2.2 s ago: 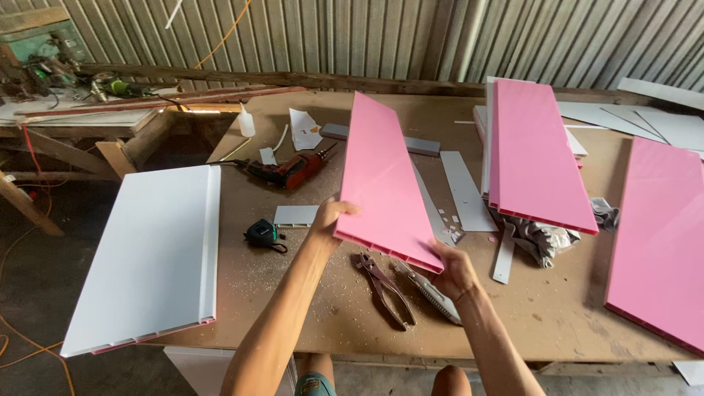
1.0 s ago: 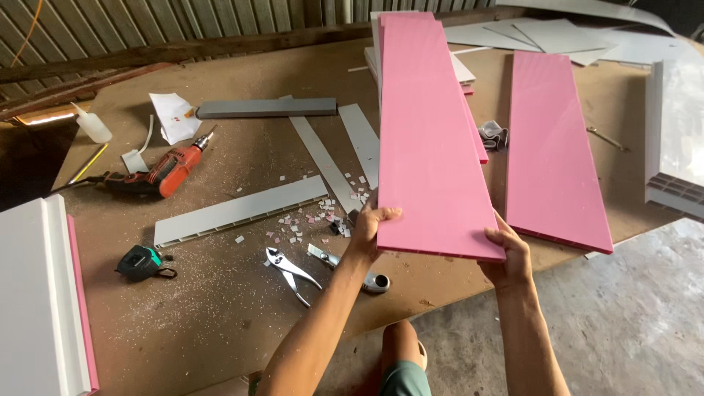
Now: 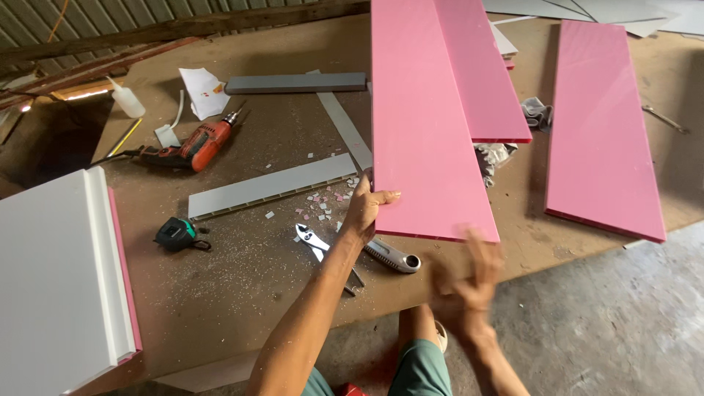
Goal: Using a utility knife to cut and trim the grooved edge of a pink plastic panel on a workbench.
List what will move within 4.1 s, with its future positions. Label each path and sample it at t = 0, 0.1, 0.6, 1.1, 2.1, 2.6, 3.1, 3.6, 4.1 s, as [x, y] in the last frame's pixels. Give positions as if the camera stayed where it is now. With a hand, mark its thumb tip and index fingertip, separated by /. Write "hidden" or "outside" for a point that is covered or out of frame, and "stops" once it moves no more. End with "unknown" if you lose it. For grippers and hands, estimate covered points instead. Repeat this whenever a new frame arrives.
pink plastic panel: [420, 110] [425, 110] [430, 108] [321, 90] [288, 99] [293, 104] [293, 111] stops
silver utility knife: [385, 253] [385, 253] [385, 253] [385, 253] [385, 253] [369, 254] [304, 230] [304, 232] [299, 229]
left hand: [396, 202]/[388, 175] [405, 205]/[393, 175] [420, 200]/[405, 174] [323, 168]/[309, 141] [286, 154]/[281, 134] [306, 157]/[287, 141] [298, 162]/[286, 155] [299, 159]/[287, 155] [298, 149]/[286, 152]
right hand: [450, 283]/[468, 241] [416, 265]/[404, 252] [414, 250]/[412, 244] [315, 245]/[334, 215] [316, 242]/[305, 207] [359, 256]/[361, 248] [297, 221]/[304, 192] [301, 212]/[303, 187] [289, 213]/[291, 184]

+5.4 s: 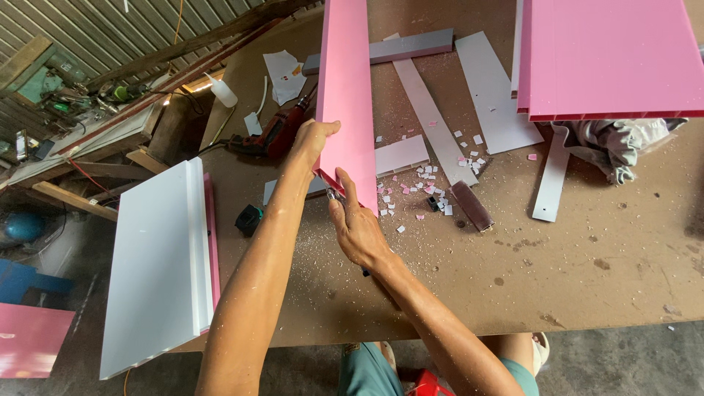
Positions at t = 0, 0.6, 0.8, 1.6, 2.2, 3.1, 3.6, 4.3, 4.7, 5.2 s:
pink plastic panel: [347, 90] [348, 92] [346, 89] [341, 90] [339, 91] [342, 90] [343, 86] [345, 85] [343, 86] [333, 81]
silver utility knife: [347, 223] [344, 230] [345, 228] [330, 233] [311, 238] [323, 235] [323, 240] [322, 243] [403, 274] [365, 304]
left hand: [350, 131]/[341, 132] [351, 126]/[341, 132] [354, 128]/[343, 132] [347, 129]/[339, 136] [348, 130]/[340, 139] [355, 127]/[345, 136] [354, 124]/[344, 134] [357, 125]/[346, 129] [361, 126]/[332, 104] [355, 133]/[338, 95]
right hand: [335, 206]/[337, 175] [339, 209]/[340, 179] [339, 212]/[339, 180] [333, 214]/[334, 182] [332, 212]/[334, 181] [338, 213]/[338, 180] [344, 211]/[342, 179] [346, 213]/[348, 179] [408, 244]/[417, 208] [398, 230]/[401, 184]

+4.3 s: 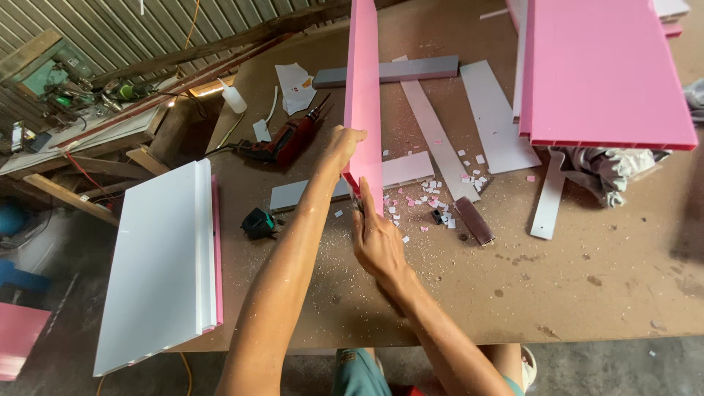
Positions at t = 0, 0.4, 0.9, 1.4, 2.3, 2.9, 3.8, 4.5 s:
pink plastic panel: [364, 97] [363, 97] [358, 92] [357, 94] [359, 95] [362, 93] [367, 87] [433, 114]
silver utility knife: [367, 233] [435, 265] [418, 284] stops
left hand: [373, 135]/[361, 138] [378, 136]/[350, 114] [375, 142]/[360, 106] [360, 187]/[358, 176] [356, 186]/[358, 182] [381, 225]/[377, 227] [386, 199]/[390, 211] [402, 202]/[418, 213]
right hand: [359, 218]/[362, 185] [415, 252]/[424, 218] [407, 238]/[412, 194] [348, 166]/[345, 162] [352, 163]/[351, 172] [348, 161]/[348, 162] [359, 164]/[376, 142] [489, 202]/[492, 167]

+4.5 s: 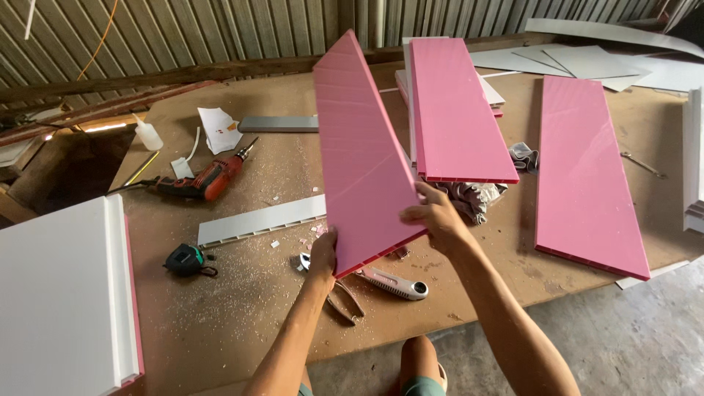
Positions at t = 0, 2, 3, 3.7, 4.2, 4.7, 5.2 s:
pink plastic panel: [361, 154] [439, 146] [331, 183] [374, 142] [465, 162] [470, 127] [459, 103]
left hand: [339, 226]/[352, 236] [526, 114]/[523, 107] [288, 84]/[309, 124] [326, 87]/[338, 80] [437, 177]/[427, 179] [457, 160]/[430, 147] [445, 188]/[422, 156]
right hand: [407, 220]/[405, 195] [455, 240]/[424, 213] [400, 325]/[419, 348] [444, 347]/[458, 298] [564, 354]/[537, 298] [554, 245]/[535, 202] [488, 207]/[498, 170]

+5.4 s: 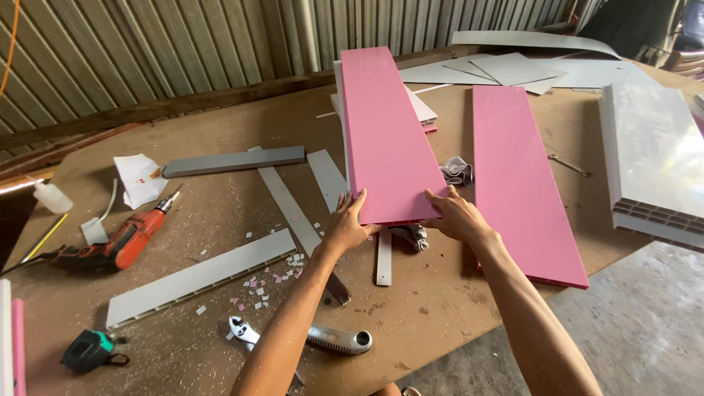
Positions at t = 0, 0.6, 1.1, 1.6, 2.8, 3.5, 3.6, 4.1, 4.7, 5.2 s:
pink plastic panel: [519, 176] [519, 176] [515, 172] [521, 188] [274, 213] [239, 191] [237, 184] [201, 176] [214, 184] [219, 187]
silver utility knife: [333, 339] [333, 339] [333, 339] [333, 339] [333, 339] [333, 339] [333, 339] [333, 339] [333, 339] [335, 320]
left hand: [385, 230]/[364, 193] [378, 213]/[367, 182] [371, 220]/[352, 175] [403, 251]/[403, 251] [236, 324]/[241, 311] [234, 275]/[245, 278] [243, 272]/[250, 272] [229, 205]/[212, 189] [235, 235]/[211, 194] [236, 223]/[212, 188]
right hand: [421, 228]/[426, 197] [470, 223]/[491, 188] [564, 268]/[582, 277] [584, 281]/[585, 287] [336, 367]/[326, 299] [275, 256]/[276, 228] [264, 247]/[264, 222] [225, 245]/[227, 234] [322, 347]/[326, 310] [334, 339]/[339, 314]

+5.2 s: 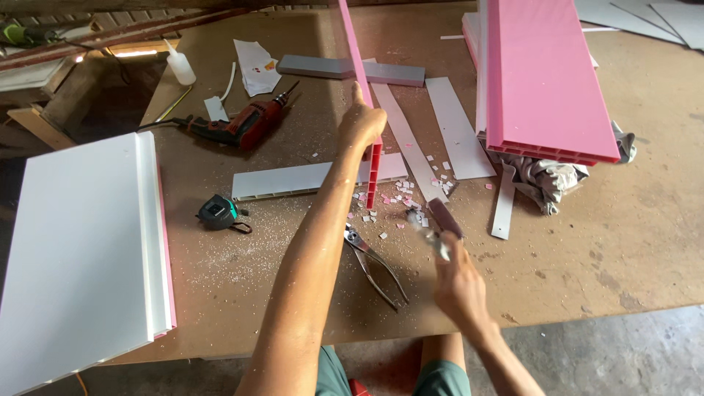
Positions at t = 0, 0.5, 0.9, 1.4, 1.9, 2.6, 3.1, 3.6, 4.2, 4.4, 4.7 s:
pink plastic panel: [356, 86] [353, 85] [346, 80] [341, 78] [337, 75] [343, 80] [355, 72] [357, 75] [362, 76] [365, 81] [362, 85]
silver utility knife: [440, 251] [413, 254] [399, 219] [390, 217] [390, 217] [382, 209] [383, 216] [380, 219] [388, 213] stops
left hand: [374, 127]/[354, 85] [387, 130]/[361, 103] [386, 127]/[360, 105] [390, 126]/[362, 107] [388, 128]/[362, 109] [384, 130]/[361, 110] [383, 139]/[360, 113] [386, 136]/[360, 109] [391, 138]/[366, 114] [391, 136]/[365, 112] [385, 129]/[363, 108]
right hand: [435, 267]/[444, 246] [412, 226]/[407, 209] [391, 184]/[391, 160] [390, 180]/[389, 163] [392, 176]/[391, 163] [386, 180]/[384, 167] [381, 183]/[375, 166] [372, 186]/[371, 163] [383, 183]/[380, 158] stops

